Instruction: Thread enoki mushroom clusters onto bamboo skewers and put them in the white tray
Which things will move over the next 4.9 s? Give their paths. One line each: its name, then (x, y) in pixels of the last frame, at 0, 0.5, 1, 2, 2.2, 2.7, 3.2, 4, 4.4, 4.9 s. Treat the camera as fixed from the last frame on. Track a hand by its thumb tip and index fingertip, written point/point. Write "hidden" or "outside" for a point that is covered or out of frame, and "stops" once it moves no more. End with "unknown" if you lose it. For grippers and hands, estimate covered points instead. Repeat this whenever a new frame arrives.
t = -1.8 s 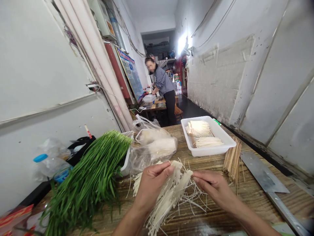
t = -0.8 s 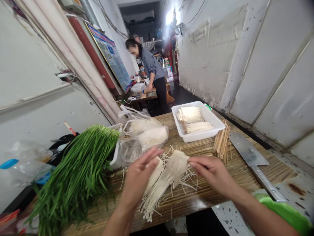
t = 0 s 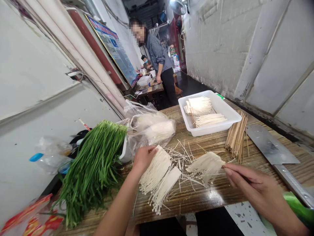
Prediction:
bamboo skewer with enoki mushrooms: (207, 165) (205, 165) (202, 165) (170, 162) (170, 158) (170, 159) (173, 159) (174, 160) (175, 156) (174, 160)
small enoki mushroom cluster: (157, 161) (157, 161) (157, 161) (142, 155) (144, 154) (145, 154) (149, 154) (155, 156) (158, 151) (157, 155)
left hand: (158, 150)/(157, 149) (160, 153)/(159, 152) (160, 157)/(159, 151) (146, 148)/(149, 146) (147, 145)/(150, 144) (148, 145)/(152, 143) (152, 146)/(156, 145) (161, 152)/(163, 148) (160, 147)/(164, 137) (157, 148)/(162, 147)
right hand: (229, 175)/(222, 168) (225, 174)/(218, 167) (220, 173)/(213, 165) (182, 162)/(173, 161) (181, 158)/(173, 161) (183, 159)/(174, 160) (185, 159)/(176, 161) (187, 158)/(180, 164) (187, 154)/(178, 153) (189, 159)/(182, 164)

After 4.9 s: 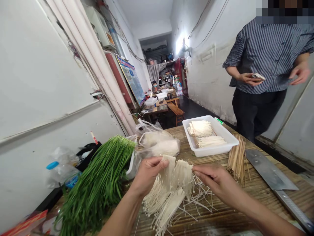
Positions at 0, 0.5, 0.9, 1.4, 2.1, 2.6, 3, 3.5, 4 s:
bamboo skewer with enoki mushrooms: (183, 174) (185, 179) (185, 182) (185, 183) (189, 159) (186, 181) (186, 181) (189, 185) (212, 164)
small enoki mushroom cluster: (168, 169) (169, 175) (169, 179) (176, 181) (182, 155) (178, 176) (178, 177) (180, 181) (203, 157)
left hand: (168, 162)/(172, 162) (170, 168)/(174, 167) (168, 169)/(174, 169) (174, 172)/(179, 174) (170, 169)/(172, 173) (180, 167)/(182, 160) (179, 170)/(183, 168) (184, 172)/(189, 174) (182, 180)/(182, 168)
right hand: (195, 173)/(189, 179) (199, 178)/(190, 181) (200, 180)/(194, 187) (200, 180)/(198, 189) (202, 163)/(196, 165) (200, 180)/(196, 182) (206, 184)/(198, 187) (206, 183)/(199, 189) (228, 169)/(221, 172)

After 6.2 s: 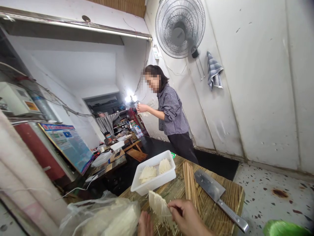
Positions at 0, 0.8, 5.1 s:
bamboo skewer with enoki mushrooms: (160, 206) (154, 218) (164, 198)
small enoki mushroom cluster: (153, 202) (145, 217) (158, 194)
right hand: (172, 208)/(165, 215) (170, 215)/(167, 216) (173, 199)/(170, 199)

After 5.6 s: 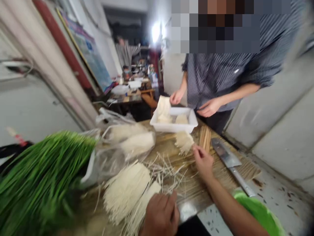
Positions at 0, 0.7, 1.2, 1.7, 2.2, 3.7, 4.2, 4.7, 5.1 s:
bamboo skewer with enoki mushrooms: (184, 142) (170, 160) (169, 171) (166, 177) (168, 205) (176, 215) (174, 205) (171, 195) (175, 189)
small enoki mushroom cluster: (179, 140) (161, 157) (159, 169) (154, 177) (155, 208) hidden hidden (161, 195) (153, 195)
right hand: (194, 151)/(192, 149) (185, 160)/(181, 161) (186, 168)/(181, 170) (185, 175)/(178, 177) (194, 202)/(185, 200) (188, 218)/(179, 218) unknown

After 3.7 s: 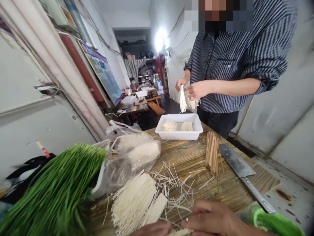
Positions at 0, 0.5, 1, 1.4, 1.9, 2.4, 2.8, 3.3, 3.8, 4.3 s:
bamboo skewer with enoki mushrooms: (181, 232) (178, 221) (175, 210) (180, 203) (180, 205) (179, 209) (182, 210) (182, 212) (179, 208) (175, 203)
small enoki mushroom cluster: hidden hidden (164, 209) (157, 208) (158, 214) (158, 214) (157, 211) (162, 213) (166, 204) (164, 202)

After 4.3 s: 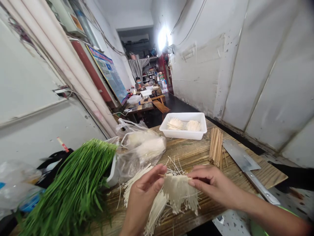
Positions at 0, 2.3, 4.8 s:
bamboo skewer with enoki mushrooms: (179, 189) (186, 136) (185, 123)
left hand: (163, 179)/(162, 168) (186, 128)/(182, 125) (188, 120)/(188, 116)
right hand: (188, 181)/(188, 189) (185, 124)/(181, 126) (251, 155)/(247, 152)

